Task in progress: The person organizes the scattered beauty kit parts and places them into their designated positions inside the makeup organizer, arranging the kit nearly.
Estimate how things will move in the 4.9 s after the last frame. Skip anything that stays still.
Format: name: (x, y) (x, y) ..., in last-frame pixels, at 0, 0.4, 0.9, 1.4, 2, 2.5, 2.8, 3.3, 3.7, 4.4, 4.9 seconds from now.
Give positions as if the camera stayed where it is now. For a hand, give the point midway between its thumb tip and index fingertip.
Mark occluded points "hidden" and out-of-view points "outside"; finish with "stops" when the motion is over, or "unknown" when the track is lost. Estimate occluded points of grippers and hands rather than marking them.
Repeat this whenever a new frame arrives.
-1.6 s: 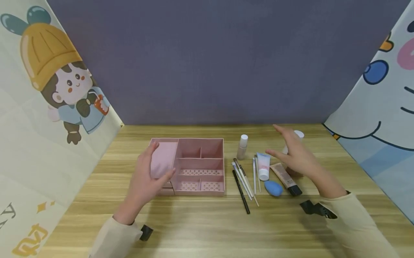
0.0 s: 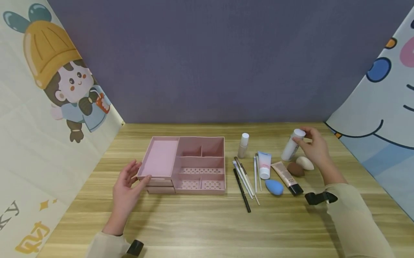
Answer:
tall white bottle: (292, 145) (292, 145) (291, 142) (286, 137) (273, 134) (255, 135) (245, 135) (230, 137) (219, 136) (202, 134) (195, 133)
right hand: (302, 132) (301, 132) (301, 129) (295, 122) (282, 115) (264, 116) (251, 116) (234, 118) (222, 118) (203, 117) (195, 116)

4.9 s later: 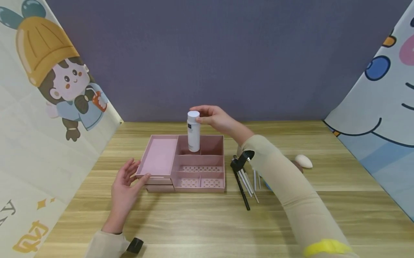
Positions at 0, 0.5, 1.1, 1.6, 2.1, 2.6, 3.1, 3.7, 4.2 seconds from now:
tall white bottle: (194, 132) (188, 135) (187, 141) (185, 145) stops
right hand: (194, 115) (189, 120) (187, 129) (184, 136) (182, 138) (182, 135) (187, 128) (204, 120) (224, 119)

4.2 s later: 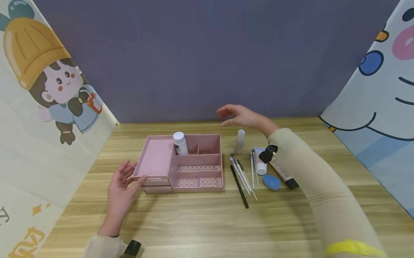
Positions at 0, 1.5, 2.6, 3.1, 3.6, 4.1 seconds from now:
small frosted bottle with white cap: (240, 142) (242, 142) (241, 138) (240, 130) (237, 124) (231, 122)
left hand: (137, 170) (140, 177) stops
right hand: (221, 118) (247, 133) (245, 127) (243, 118) (240, 111) (236, 108)

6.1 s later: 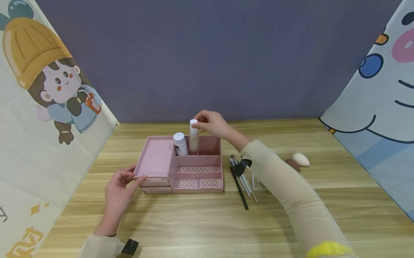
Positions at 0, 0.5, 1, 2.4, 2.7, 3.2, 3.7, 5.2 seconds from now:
small frosted bottle with white cap: (194, 135) (193, 142) (192, 146) stops
right hand: (194, 124) (193, 131) (192, 140) (193, 140) (197, 136) (210, 134) (224, 136) (263, 149)

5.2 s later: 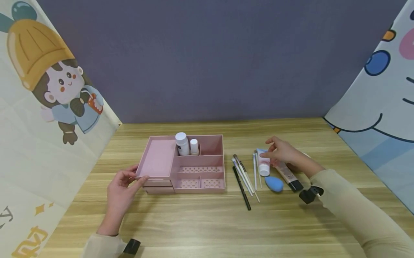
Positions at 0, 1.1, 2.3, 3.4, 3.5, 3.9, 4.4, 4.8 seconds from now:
white, blue and pink cream tube: (264, 163) (262, 162) (264, 159) (255, 144) (254, 143) (250, 140) (244, 137) (239, 136)
right hand: (266, 149) (266, 155) (270, 148) (263, 133) (263, 132) (258, 130) (252, 127) (246, 126)

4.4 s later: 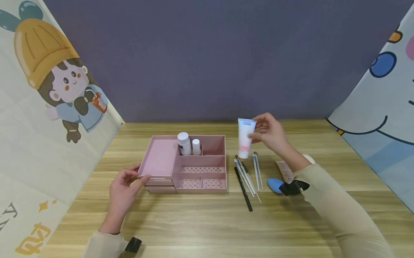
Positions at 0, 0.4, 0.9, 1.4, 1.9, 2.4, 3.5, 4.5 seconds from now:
white, blue and pink cream tube: (246, 138) (239, 136) (232, 135) (226, 133) (219, 135) (213, 139) (208, 145) (208, 148)
right hand: (254, 128) (248, 126) (241, 127) (236, 126) (230, 130) (223, 135) (217, 142) (215, 146)

